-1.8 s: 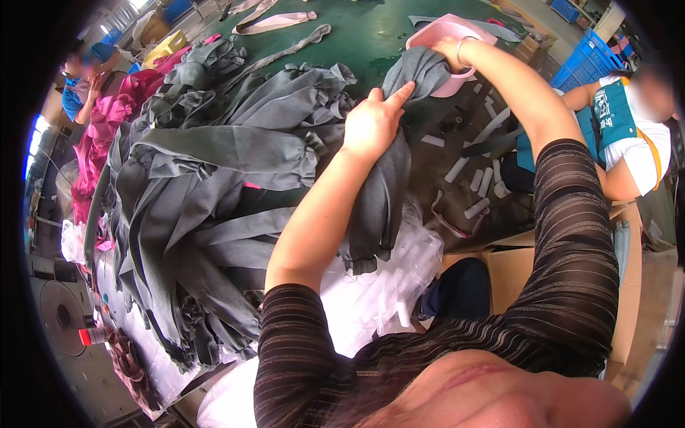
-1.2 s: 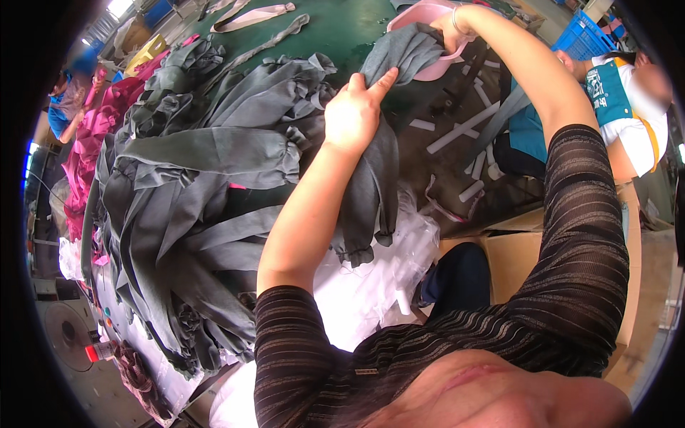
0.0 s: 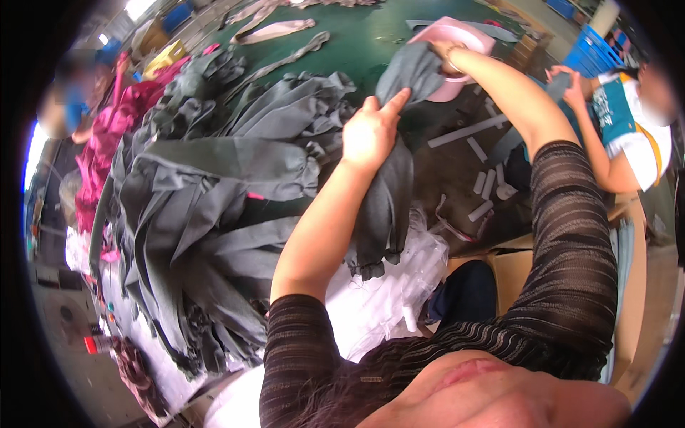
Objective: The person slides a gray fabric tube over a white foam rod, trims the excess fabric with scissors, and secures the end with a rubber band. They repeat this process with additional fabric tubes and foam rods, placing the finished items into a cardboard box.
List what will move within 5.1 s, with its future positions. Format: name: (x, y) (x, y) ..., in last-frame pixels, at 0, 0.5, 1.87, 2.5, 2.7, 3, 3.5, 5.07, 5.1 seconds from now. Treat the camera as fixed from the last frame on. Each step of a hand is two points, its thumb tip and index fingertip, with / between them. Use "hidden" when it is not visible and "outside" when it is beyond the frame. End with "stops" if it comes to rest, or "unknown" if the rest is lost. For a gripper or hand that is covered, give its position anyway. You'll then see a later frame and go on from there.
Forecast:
bunch of gray fabric tubes: (393, 148) (391, 147) (145, 162) (226, 174) stops
clear plastic bag of foam rods: (387, 289) (387, 289) (387, 289) (387, 289) (387, 289) (387, 289) (387, 289) (385, 275) (385, 275)
right hand: (438, 70)/(425, 43) (431, 76)/(420, 55) (326, 24)/(349, 9) (365, 93)/(358, 70) (381, 87)/(378, 60) (373, 71)/(374, 64) (396, 141)/(379, 107) (345, 332)/(344, 328) (350, 323)/(350, 319)

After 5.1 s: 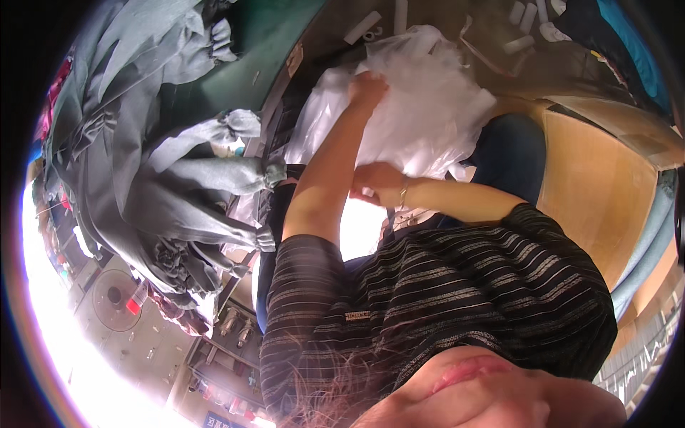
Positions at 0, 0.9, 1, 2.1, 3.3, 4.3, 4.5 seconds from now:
clear plastic bag of foam rods: (398, 112) (388, 141) (385, 140) (364, 224) stops
gray fabric tube: hidden hidden hidden (271, 36) (403, 163) (374, 199) (386, 207)
left hand: (391, 80)/(381, 77) (365, 94)/(362, 86) (358, 97)/(353, 85) (263, 66)/(262, 70) (194, 57)/(129, 51) (366, 206)/(363, 195) (368, 209)/(366, 210)
right hand: (354, 183)/(353, 177) (388, 91)/(394, 77) (397, 65)/(406, 54) (264, 58)/(279, 32) (374, 181)/(375, 165) (372, 200)/(372, 193) (374, 189)/(380, 184)

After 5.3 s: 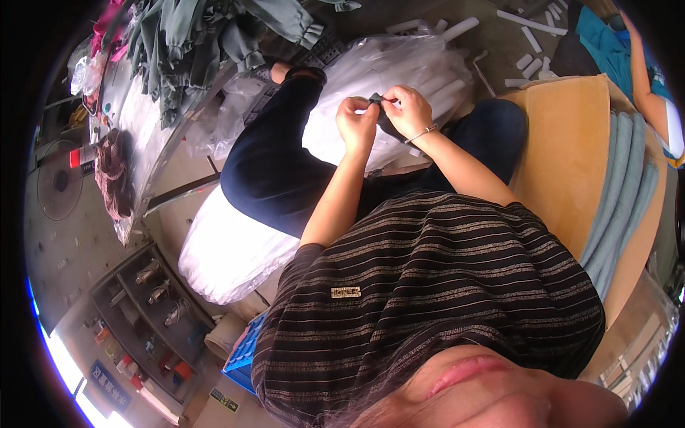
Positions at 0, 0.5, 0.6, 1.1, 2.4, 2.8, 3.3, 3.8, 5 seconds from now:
gray fabric tube: (387, 120) (391, 119) (389, 120) (384, 97) (374, 86) (378, 99) (383, 103) (379, 109) (386, 86)
white foam rod: (458, 30) (458, 30) (458, 30) (458, 30) (458, 30) (458, 30) (458, 30) (450, 32) (476, 18)
left hand: (373, 104)/(367, 107) (375, 99)/(372, 96) (373, 96)/(372, 95) (374, 100)/(370, 97) (375, 90)/(363, 88) (369, 86)/(361, 91) (394, 95)/(383, 80) (365, 83)/(364, 87) (381, 56)/(380, 56)
right hand: (386, 100)/(389, 99) (382, 103)/(391, 99) (385, 100)/(393, 98) (381, 94)/(389, 94) (382, 87)/(386, 83) (385, 81)/(387, 75) (374, 76)/(372, 73) (439, 45)/(453, 50) (434, 27)/(435, 30)

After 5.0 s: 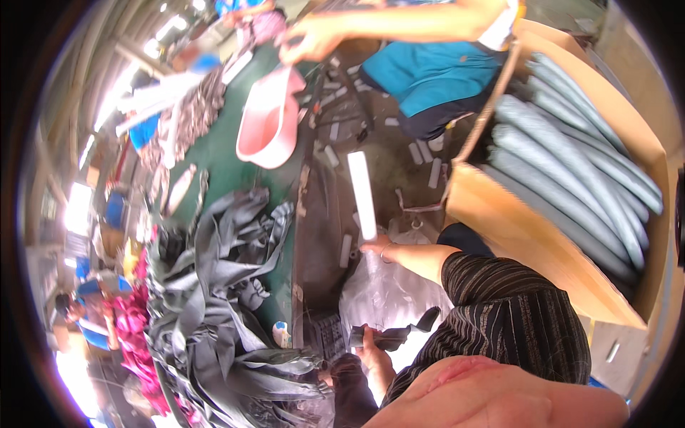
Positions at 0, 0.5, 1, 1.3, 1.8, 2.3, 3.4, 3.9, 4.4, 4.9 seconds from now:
gray fabric tube: (392, 338) (395, 355) (372, 396) (340, 394) (405, 386) (392, 398) (381, 383) (369, 382) (389, 398) (361, 407)
white foam rod: (365, 209) (342, 241) (236, 359) (376, 346) (379, 427) hidden (434, 384) (435, 378) (428, 396) (456, 351)
left hand: (366, 328)/(365, 326) (355, 354)/(349, 349) (312, 413)/(307, 400) (336, 389)/(324, 387) (370, 384)/(360, 379) (343, 406)/(333, 398) (391, 390)/(380, 387) (378, 390)/(372, 388) (372, 403)/(367, 402) (369, 410)/(365, 410)
right hand: (360, 247)/(363, 245) (333, 264)/(335, 237) (256, 399)/(186, 386) (380, 347)/(351, 354) (378, 407)/(351, 417) unknown

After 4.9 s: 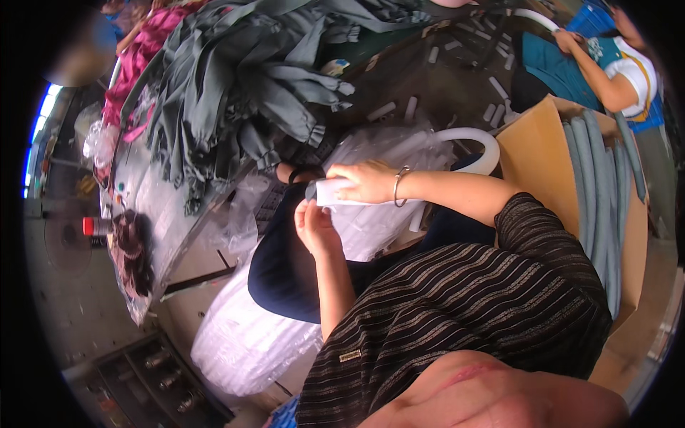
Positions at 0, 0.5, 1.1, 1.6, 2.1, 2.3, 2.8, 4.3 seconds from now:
gray fabric tube: (311, 193) (334, 212) (338, 208) (316, 184) (316, 178) (319, 175) (326, 192) (282, 206)
white foam rod: (476, 169) (472, 170) (410, 194) (412, 196) (427, 179) (428, 181) (423, 202) (386, 184)
left hand: (314, 202)/(310, 199) (319, 207)/(316, 207) (324, 191)/(325, 193) (324, 187)/(322, 193) (331, 181)/(329, 189) (332, 183)/(329, 192) (349, 198)/(344, 204) (292, 183)/(297, 174)
right hand: (336, 196)/(333, 178) (333, 195)/(329, 184) (338, 197)/(344, 179) (335, 181)/(345, 167) (333, 171)/(335, 159) (337, 181)/(336, 168) (350, 188)/(350, 176) (370, 200)/(362, 172)

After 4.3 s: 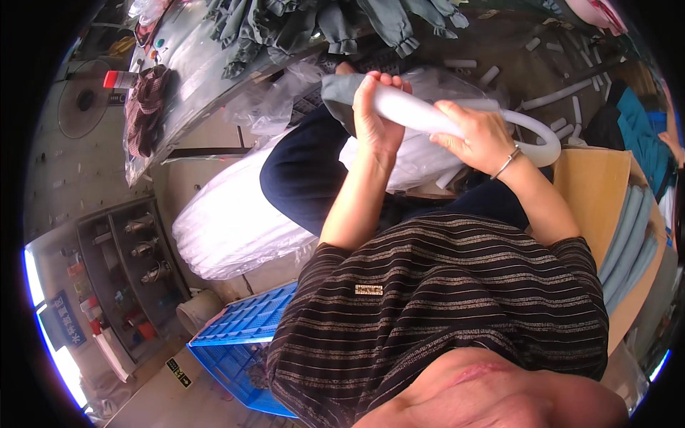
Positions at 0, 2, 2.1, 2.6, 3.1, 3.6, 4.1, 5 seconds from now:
gray fabric tube: (340, 96) (330, 75) (326, 97) (311, 84) (302, 87) (311, 77) (292, 68) (300, 62)
white foam rod: (460, 126) (522, 132) (501, 143) (486, 146) (473, 127) (475, 125) (458, 123) (472, 122)
left hand: (364, 78)/(372, 72) (236, 105)/(272, 74) (332, 85)/(360, 66) (369, 79)/(357, 66) (358, 75)/(351, 55) (362, 64)/(364, 50) (319, 59)/(322, 44) (390, 81)/(385, 56)
right hand: (435, 133)/(440, 103) (408, 118)/(413, 79) (385, 121)/(383, 76) (403, 131)/(415, 100) (404, 131)/(416, 103) (402, 118)/(418, 94) (416, 133)/(428, 96) (419, 129)/(440, 98)

